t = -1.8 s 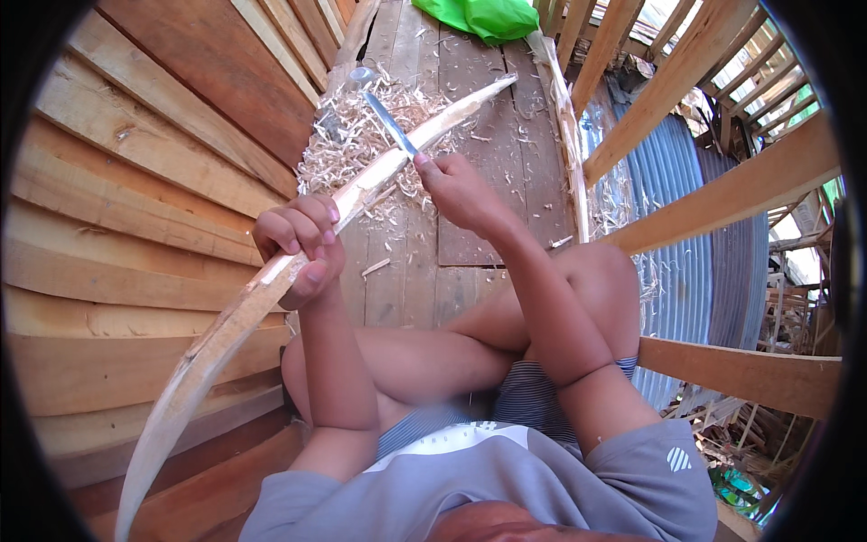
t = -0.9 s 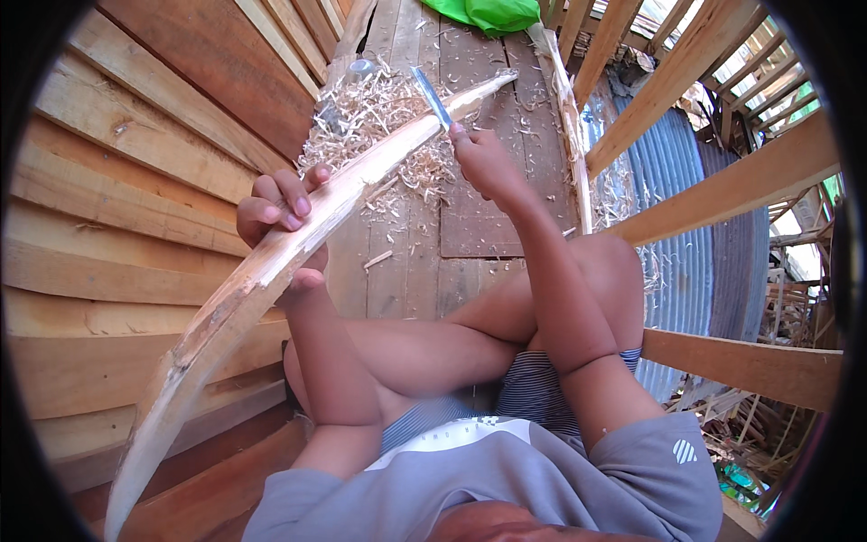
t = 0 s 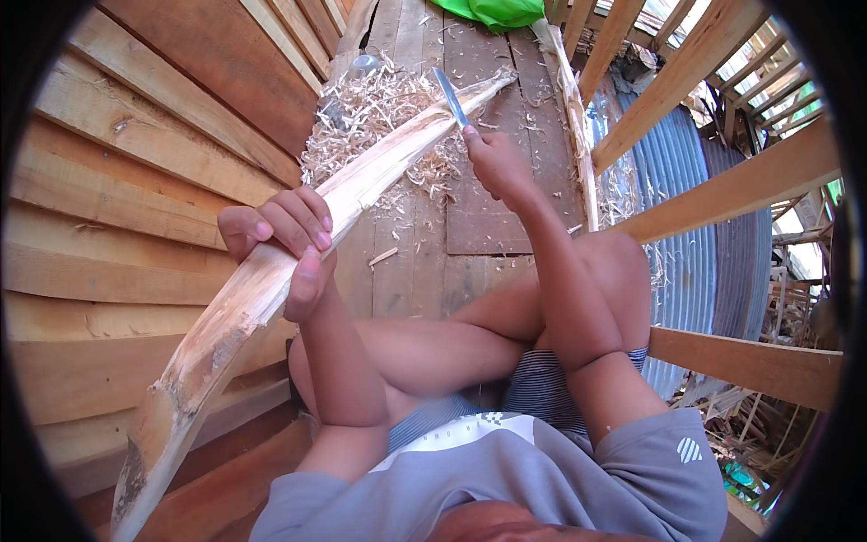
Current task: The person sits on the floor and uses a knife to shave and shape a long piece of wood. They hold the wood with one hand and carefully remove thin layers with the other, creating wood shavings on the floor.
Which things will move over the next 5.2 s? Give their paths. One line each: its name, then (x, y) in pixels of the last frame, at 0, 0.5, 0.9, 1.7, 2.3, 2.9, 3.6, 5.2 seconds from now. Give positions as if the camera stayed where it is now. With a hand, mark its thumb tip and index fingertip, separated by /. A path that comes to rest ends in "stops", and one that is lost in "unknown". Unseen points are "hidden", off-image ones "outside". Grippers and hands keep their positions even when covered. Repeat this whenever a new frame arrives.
long carved wooden stick: (339, 201) (316, 194) (339, 211) (344, 205) (358, 197) (371, 193) (356, 199) (387, 217)
steel carving knife: (457, 110) (460, 92) (455, 100) (387, 155) (395, 136) (452, 101) (397, 132) (450, 113)
left hand: (314, 250)/(255, 216) (302, 196)/(233, 186) (373, 187)/(301, 144) (296, 260)/(259, 267) (327, 248)/(290, 251) (335, 256)/(297, 262) (324, 254)/(288, 254) unknown
right hand: (466, 125)/(478, 157) (470, 120)/(471, 150) (438, 130)/(441, 164) (441, 149)/(442, 194) (445, 137)/(449, 175) (472, 128)/(470, 164) (450, 136)/(452, 173) (425, 152)/(453, 181)

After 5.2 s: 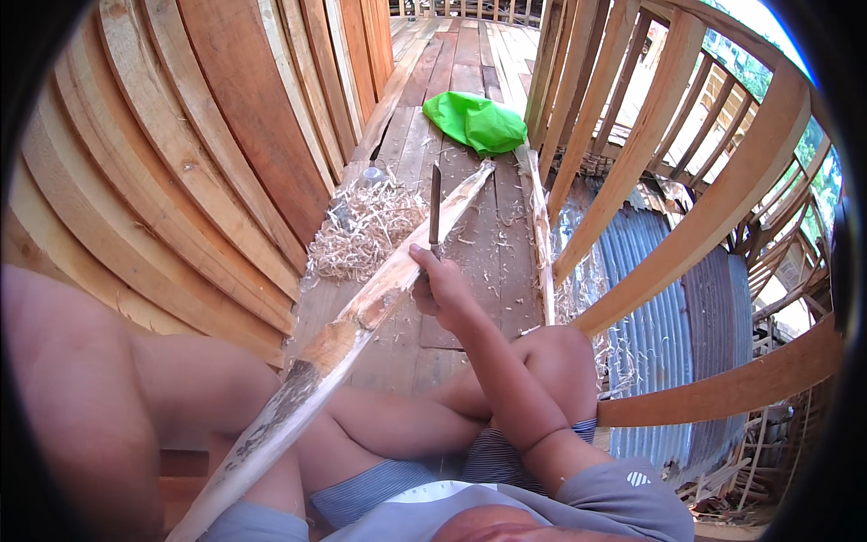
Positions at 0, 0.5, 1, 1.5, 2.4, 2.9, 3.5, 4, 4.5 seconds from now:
long carved wooden stick: (379, 295) (386, 292) (389, 293) (382, 291) (376, 295) (381, 299) (390, 295) (400, 289) (396, 275)
steel carving knife: (435, 221) (442, 222) (446, 222) (434, 224) (428, 230) (432, 232) (442, 227) (454, 225) (457, 208)
right hand: (414, 249)/(433, 274) (421, 249)/(433, 272) (426, 248)/(445, 273) (415, 250)/(430, 273) (408, 255)/(422, 277) (412, 256)/(428, 280) (422, 250)/(438, 277) (433, 249)/(447, 277) (435, 230)/(438, 262)

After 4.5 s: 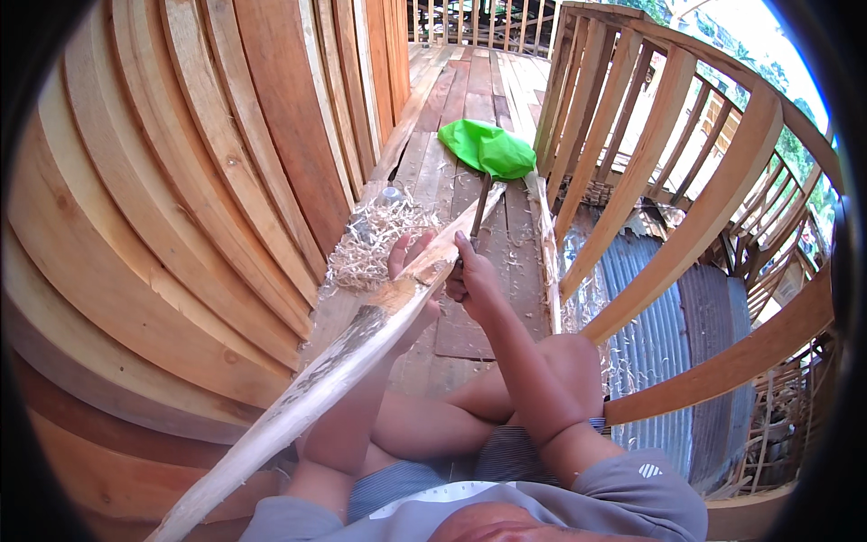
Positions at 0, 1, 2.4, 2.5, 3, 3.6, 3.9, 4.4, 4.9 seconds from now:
long carved wooden stick: (425, 271) (391, 248) (396, 246) (387, 248) (390, 247) (399, 244) (397, 246) (385, 250) (382, 252)
steel carving knife: (480, 217) (395, 248) (449, 221) (439, 231) (447, 224) (456, 221) (456, 220) (438, 231) (407, 251)
left hand: (441, 291)/(416, 243) (372, 279)/(356, 267) (359, 277)/(345, 267) (353, 280)/(342, 272) (359, 282)/(343, 273) (365, 285)/(347, 274) (360, 283)/(344, 274) (348, 287)/(333, 277) (344, 282)/(333, 274)
right hand: (459, 236)/(461, 265) (429, 244)/(433, 271) (474, 226)/(473, 248) (457, 236)/(455, 261) (463, 229)/(465, 255) (480, 223)/(479, 246) (473, 227)/(473, 254) (459, 232)/(462, 257) (444, 243)/(443, 273)

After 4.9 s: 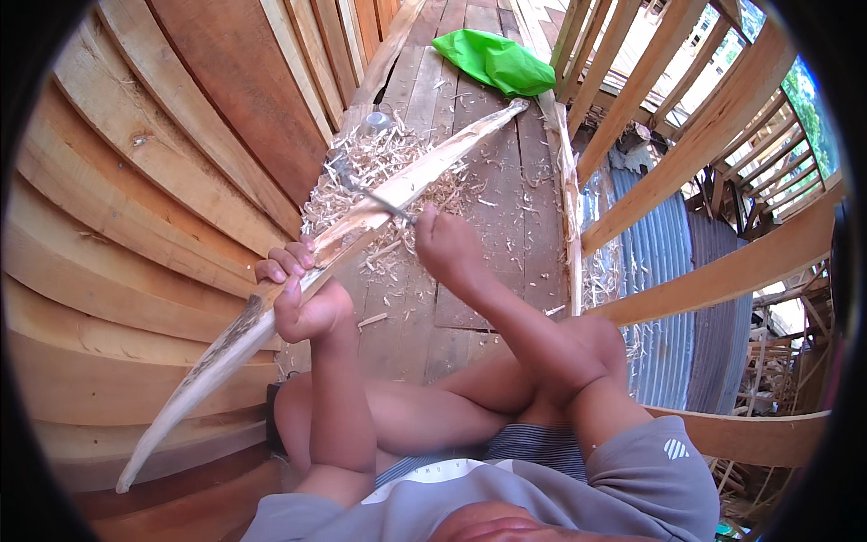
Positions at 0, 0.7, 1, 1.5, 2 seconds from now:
long carved wooden stick: (348, 233) (383, 220) (401, 209) (400, 198) (396, 221)
steel carving knife: (389, 206) (457, 162) (456, 148) (445, 168) (464, 191)
left hand: (298, 287)/(283, 274) (338, 275)/(313, 260) (364, 244)/(346, 235) (366, 206)/(372, 197) (358, 227)/(381, 231)
right hand: (439, 195)/(439, 232) (468, 168)/(452, 205) (445, 170)/(437, 195) (437, 193)/(434, 209) (464, 212)/(462, 214)

